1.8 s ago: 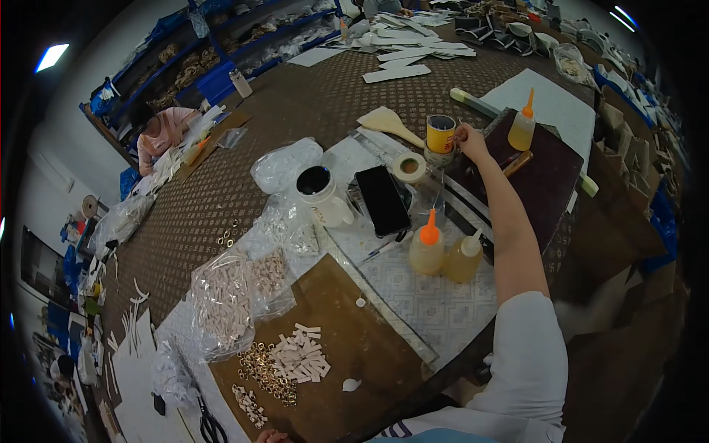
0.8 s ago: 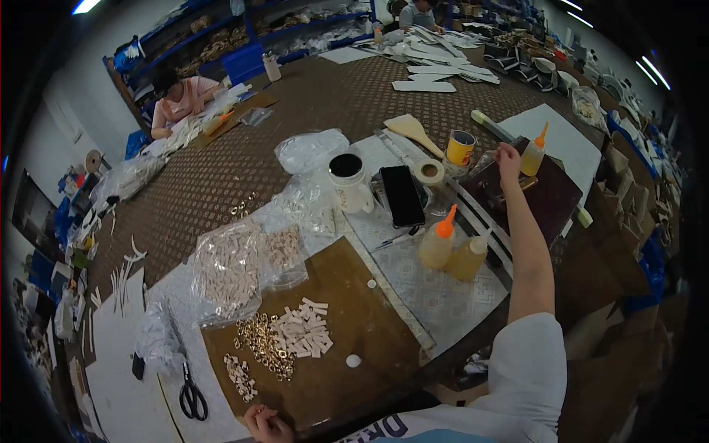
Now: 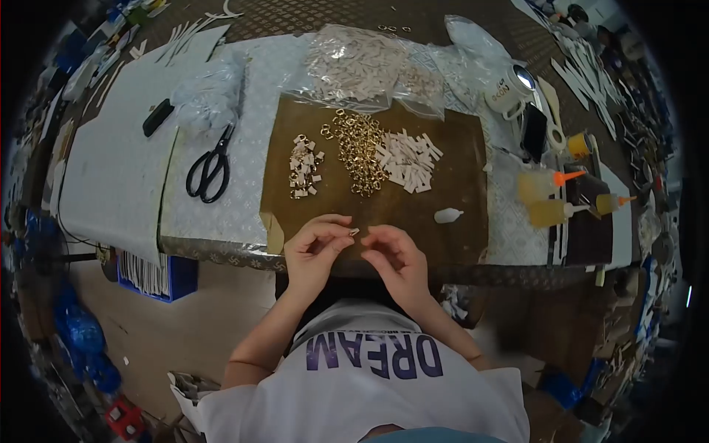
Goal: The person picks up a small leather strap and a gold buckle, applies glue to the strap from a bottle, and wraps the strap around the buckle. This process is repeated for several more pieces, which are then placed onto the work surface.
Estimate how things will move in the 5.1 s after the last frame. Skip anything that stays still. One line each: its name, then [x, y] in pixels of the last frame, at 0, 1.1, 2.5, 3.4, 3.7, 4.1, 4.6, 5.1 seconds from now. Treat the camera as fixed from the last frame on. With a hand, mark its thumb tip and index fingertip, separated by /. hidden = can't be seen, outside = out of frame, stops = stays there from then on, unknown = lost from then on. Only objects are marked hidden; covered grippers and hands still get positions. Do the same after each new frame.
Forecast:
left hand: [346, 239]/[344, 230] [346, 242]/[347, 239] [345, 239]/[344, 238] [345, 239]/[344, 236] [336, 235]/[338, 231] outside unknown
right hand: [371, 253]/[374, 231] [360, 239]/[359, 237] [359, 235]/[361, 232] [359, 236]/[360, 231] [365, 234]/[364, 231] [368, 225]/[372, 223] [366, 232]/[369, 229] [366, 232]/[369, 229]

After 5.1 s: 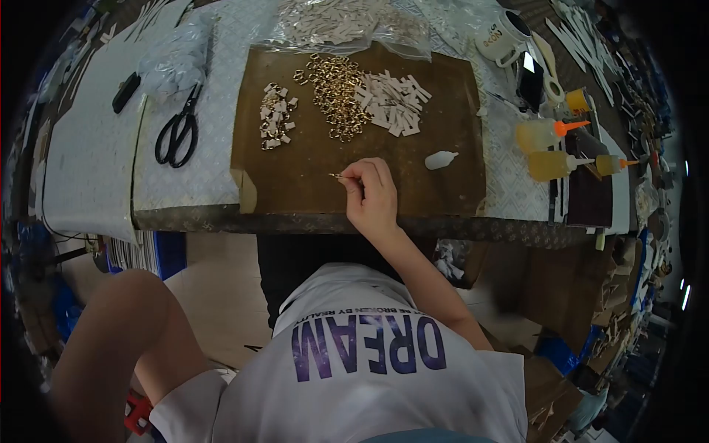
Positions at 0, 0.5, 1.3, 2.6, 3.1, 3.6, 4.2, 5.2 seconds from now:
gold buckle with leather strap loop: [337, 176] [340, 173] [373, 157] [364, 163] [364, 166] [366, 166] [354, 166] [293, 147]
right hand: [347, 179]/[350, 175] [352, 175]/[355, 172] [377, 162]/[375, 166] [368, 171]/[361, 172] [368, 170]/[361, 173] [370, 172]/[363, 173] [358, 171]/[356, 177] [358, 172]/[348, 174]

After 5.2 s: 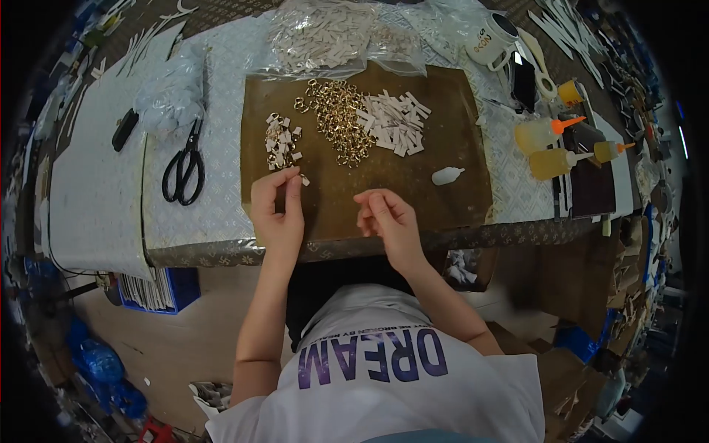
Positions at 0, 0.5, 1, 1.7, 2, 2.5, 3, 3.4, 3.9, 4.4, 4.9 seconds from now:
small white glue bottle: [446, 175] [446, 175] [446, 175] [446, 175] [446, 175] [446, 175] [446, 175] [447, 176] [413, 230] [402, 237] [401, 240]
gold buckle: hidden hidden hidden [353, 208] [355, 222] [368, 233] [374, 235] [361, 217] [363, 221] [362, 226] [365, 232]
small pale leather strap: hidden hidden hidden [362, 210] [363, 223] [370, 236] [366, 224] [364, 216] [367, 217] [364, 220] [365, 225]
left hand: [299, 179]/[299, 172] [313, 139]/[305, 120] [347, 167]/[341, 155] [343, 209]/[350, 198] [347, 222]/[356, 212] [358, 234]/[362, 222] [368, 241]/[370, 227] [354, 219]/[355, 207] [356, 224]/[356, 209] [355, 229]/[356, 215] [358, 235]/[358, 220]
right hand: [370, 198]/[361, 201] [390, 153]/[400, 146] [396, 150]/[401, 147] [376, 211]/[370, 205] [374, 225]/[367, 219] [377, 239]/[378, 231] [381, 239]/[382, 236] [446, 181]/[458, 165] [407, 244]/[417, 213] [395, 248]/[402, 220] [397, 253]/[402, 226]

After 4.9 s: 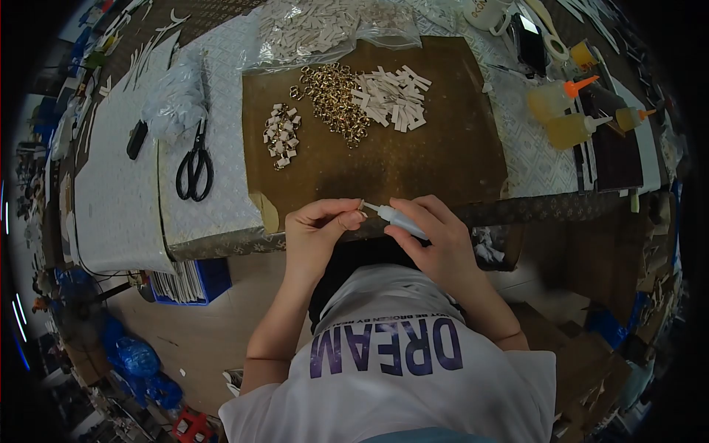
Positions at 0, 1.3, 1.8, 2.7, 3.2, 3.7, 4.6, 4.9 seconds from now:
small white glue bottle: [399, 219] [442, 161] [401, 211] [392, 218] [441, 158] [452, 146] stops
left hand: [354, 216]/[354, 202] [344, 211]/[349, 198] [347, 208]/[344, 195] [342, 218]/[343, 205] [338, 212]/[339, 199] [345, 211]/[346, 200] [339, 194]/[320, 201] [321, 170]/[307, 184]
right hand: [394, 233]/[396, 204] [437, 175]/[438, 147] [396, 224]/[400, 195] [388, 233]/[390, 204] [432, 174]/[439, 146] [440, 151]/[451, 135] [442, 148]/[459, 130] [438, 165]/[459, 155]

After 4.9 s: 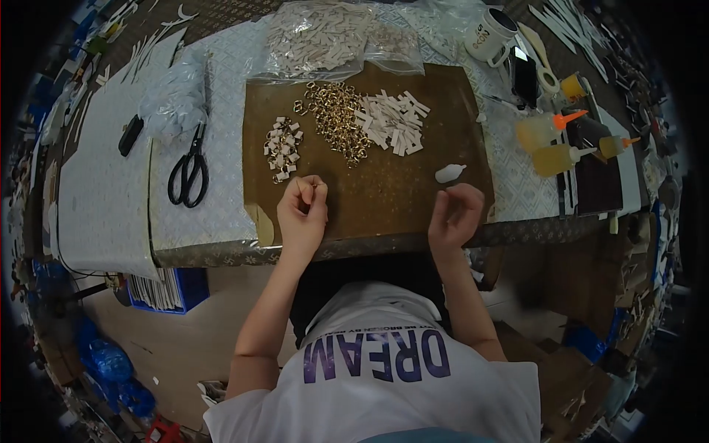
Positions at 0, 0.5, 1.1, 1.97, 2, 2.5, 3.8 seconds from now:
small pale leather strap: hidden [372, 139] [363, 190] hidden hidden hidden [371, 194]
left hand: [323, 187]/[308, 200] [321, 197]/[304, 214] [322, 200]/[304, 215] [349, 210]/[349, 203] [350, 209]/[351, 204] [342, 201]/[346, 196] [350, 192]/[355, 181]
right hand: [435, 190]/[456, 182] [376, 143]/[382, 139] [372, 182]/[368, 175] [361, 209]/[363, 198] [361, 209]/[363, 199] [364, 199]/[363, 195] [384, 197]/[378, 189]

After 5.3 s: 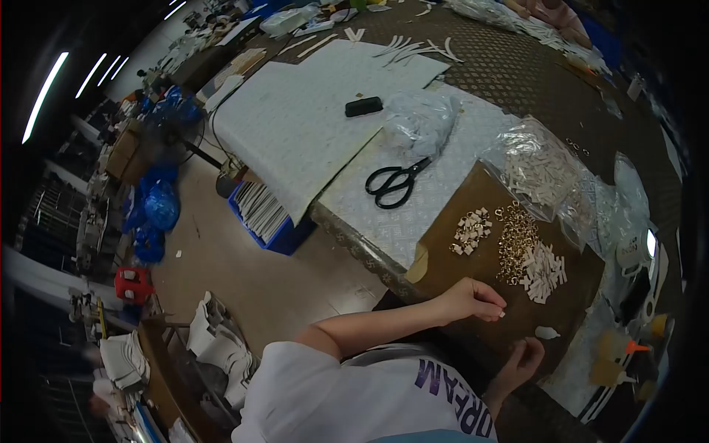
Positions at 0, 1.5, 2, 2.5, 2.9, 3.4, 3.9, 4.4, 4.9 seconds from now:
small white glue bottle: [546, 332] [513, 338] [504, 336] [502, 338] [501, 336] [541, 335] [552, 337] stops
gold buckle: [500, 315] [496, 305] [490, 310] [488, 313] [483, 316] [485, 307] [487, 310] [487, 312] hidden
small pale leather strap: [502, 315] [498, 304] [493, 308] [491, 310] [487, 311] [487, 306] [489, 310] [489, 312] hidden
left hand: [498, 312]/[502, 307] [489, 303]/[493, 296] [486, 307]/[491, 301] [483, 312]/[488, 307] [479, 312]/[485, 306] [481, 302]/[485, 297] [484, 306]/[487, 301] [485, 308]/[486, 304] [482, 305]/[469, 300]
right hand: [523, 344]/[528, 339] [509, 345]/[524, 334] [500, 342]/[517, 331] [498, 343]/[516, 330] [500, 340]/[515, 329] [538, 339]/[546, 326] [551, 340]/[560, 329] [549, 337]/[561, 336] [545, 333]/[558, 331]

